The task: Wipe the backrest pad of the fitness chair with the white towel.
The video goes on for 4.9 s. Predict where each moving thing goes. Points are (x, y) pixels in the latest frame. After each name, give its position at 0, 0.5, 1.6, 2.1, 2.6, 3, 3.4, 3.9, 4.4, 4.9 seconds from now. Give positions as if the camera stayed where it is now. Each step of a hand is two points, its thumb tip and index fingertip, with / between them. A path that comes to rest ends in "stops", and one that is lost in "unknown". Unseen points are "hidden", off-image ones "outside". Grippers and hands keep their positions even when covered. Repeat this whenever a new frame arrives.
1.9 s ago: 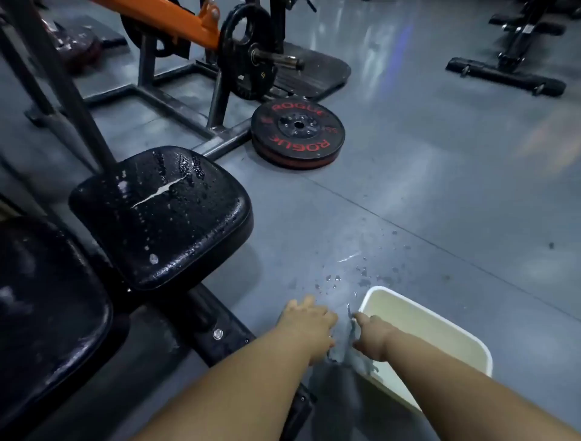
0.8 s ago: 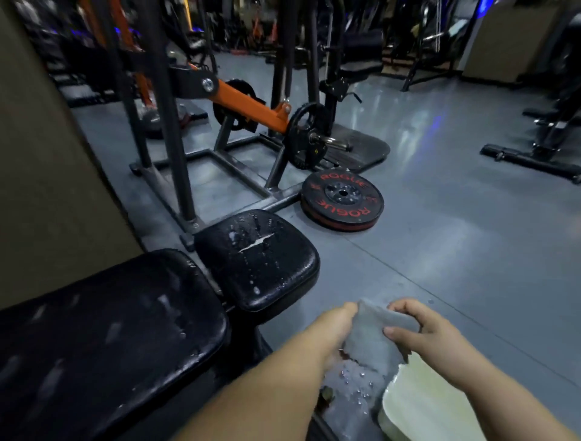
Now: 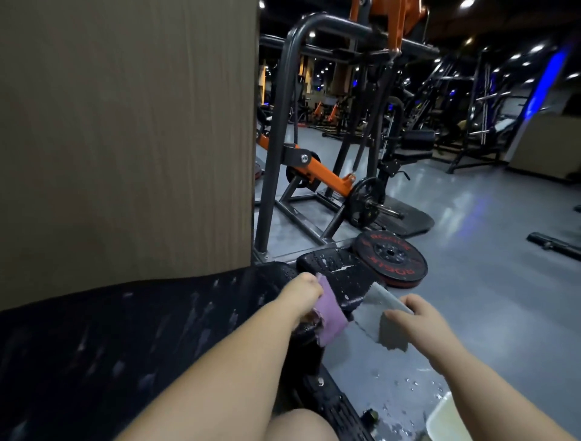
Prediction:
pale grey-white towel: (381, 316) (371, 290) (368, 275) (361, 284) (349, 292) (373, 279) (348, 286) (342, 281) (346, 270) (356, 265)
purple cloth: (329, 311) (289, 322) (266, 315) stops
left hand: (319, 292)/(325, 291) (283, 293)/(290, 294) (331, 301)/(331, 279) stops
right hand: (388, 314)/(394, 318) (381, 288)/(368, 276) (363, 276)/(360, 278) (355, 290)/(348, 284) (340, 306)/(332, 295) (370, 280)/(366, 273) (344, 294)/(337, 288) (338, 294)/(331, 285) (339, 277)/(331, 267) (347, 269)/(343, 261)

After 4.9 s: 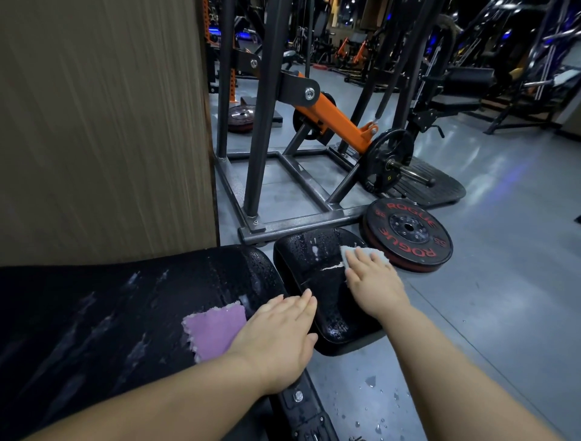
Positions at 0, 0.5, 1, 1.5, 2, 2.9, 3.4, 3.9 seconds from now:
pale grey-white towel: (363, 261) (358, 255) (339, 252) (300, 251) (338, 236) (291, 237) (323, 229) (354, 239)
left hand: (317, 326)/(320, 286) (317, 327)/(318, 286) (323, 324)/(318, 287) (330, 311)/(324, 276) (330, 317)/(325, 273) (324, 315)/(322, 283) (324, 314)/(327, 271) (325, 314)/(328, 272)
right hand: (348, 267)/(344, 251) (350, 258)/(349, 245) (330, 260)/(324, 239) (294, 259)/(281, 248) (327, 238)/(325, 227) (274, 249)/(264, 247) (319, 227)/(316, 221) (351, 245)/(352, 230)

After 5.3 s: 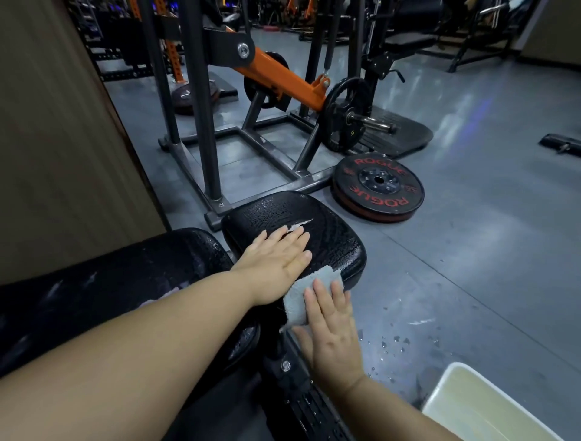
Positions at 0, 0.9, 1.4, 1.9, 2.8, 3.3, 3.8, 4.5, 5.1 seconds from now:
pale grey-white towel: (310, 294) (329, 283) (335, 280) (335, 278) (350, 227) (362, 250) (350, 227) (334, 210) (314, 196)
right hand: (297, 318)/(311, 281) (317, 306)/(324, 256) (322, 295)/(326, 252) (301, 318)/(316, 255) (343, 221)/(359, 211) (353, 247)/(349, 247) (345, 223)/(345, 246) (331, 208)/(336, 223) (317, 194)/(318, 197)

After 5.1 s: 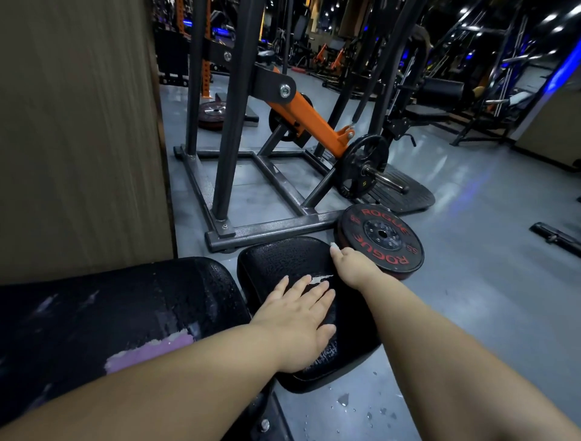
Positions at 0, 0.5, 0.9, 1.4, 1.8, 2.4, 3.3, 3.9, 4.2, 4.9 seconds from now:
pale grey-white towel: (336, 248) (353, 256) (335, 246) (345, 263) (326, 255) (299, 244) (284, 245) (264, 263) (259, 255) (253, 268)
left hand: (332, 321)/(332, 285) (333, 307)/(332, 282) (331, 238)/(338, 227) (341, 247)/(344, 248) (343, 244)/(334, 246) (294, 233)/(286, 237) (279, 234)/(271, 237) (290, 273)/(258, 250) (287, 248)/(246, 240) (282, 246)/(239, 266)
right hand: (341, 248)/(338, 249) (355, 259)/(351, 269) (339, 266)/(334, 249) (358, 272)/(358, 264) (350, 268)/(351, 264) (350, 268)/(345, 267) (336, 259)/(343, 265) (325, 258)/(341, 264) stops

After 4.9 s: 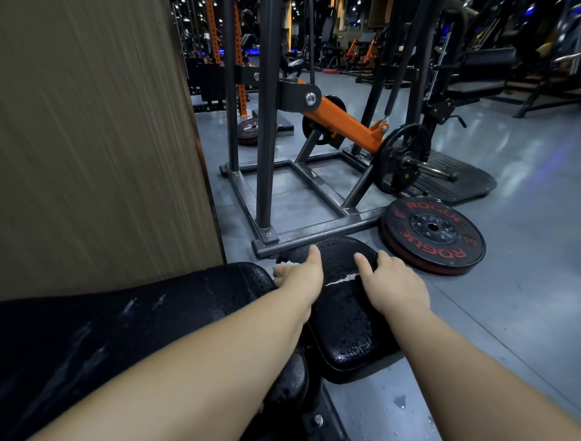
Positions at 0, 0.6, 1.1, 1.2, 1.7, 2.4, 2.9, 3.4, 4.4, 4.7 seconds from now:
pale grey-white towel: (289, 268) (312, 308) (306, 301) (316, 321) (333, 353) (324, 355) (362, 360) (399, 333) (348, 324) (371, 298)
left hand: (313, 246)/(277, 268) (340, 287)/(296, 294) (330, 272)/(293, 292) (338, 292)/(296, 307) (316, 294)/(318, 320) (302, 282)/(318, 303) (348, 321)/(347, 295) (359, 365)/(347, 298) (348, 352)/(337, 299) (345, 352)/(337, 298)
right hand: (360, 252)/(377, 263) (360, 251)/(377, 261) (359, 249)/(378, 261) (361, 250)/(378, 261) (363, 253)/(371, 245) (321, 386)/(329, 330) (353, 378)/(354, 335) (388, 351)/(395, 302) (351, 329)/(349, 288) (368, 292)/(374, 267)

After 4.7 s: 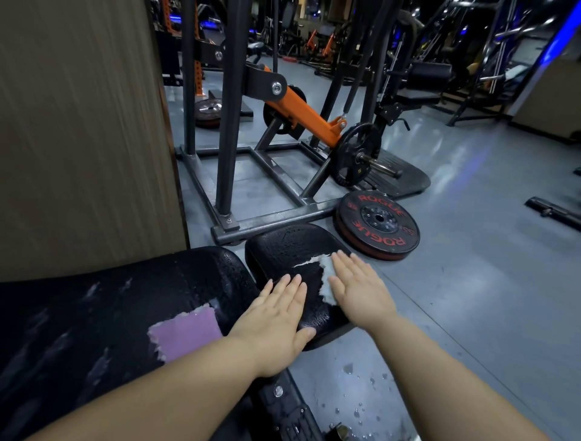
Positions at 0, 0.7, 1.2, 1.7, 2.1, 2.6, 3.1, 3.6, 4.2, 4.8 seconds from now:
pale grey-white towel: (332, 277) (332, 264) (295, 270) (290, 268) (267, 233) (304, 268) (286, 238) (290, 232) (323, 241) (281, 239)
left hand: (312, 323)/(305, 278) (312, 321)/(303, 276) (291, 281)/(290, 257) (327, 290)/(329, 262) (282, 239)/(278, 221) (328, 282)/(337, 259) (314, 251)/(317, 232) (311, 237)/(316, 222) (347, 250)/(354, 239) (299, 246)/(298, 228)
right hand: (330, 272)/(335, 251) (331, 261)/(334, 241) (286, 279)/(286, 257) (345, 265)/(346, 252) (346, 266)/(346, 252) (354, 272)/(356, 253) (354, 272)/(357, 252) (356, 273)/(355, 252) (354, 277)/(354, 258) (356, 275)/(357, 253)

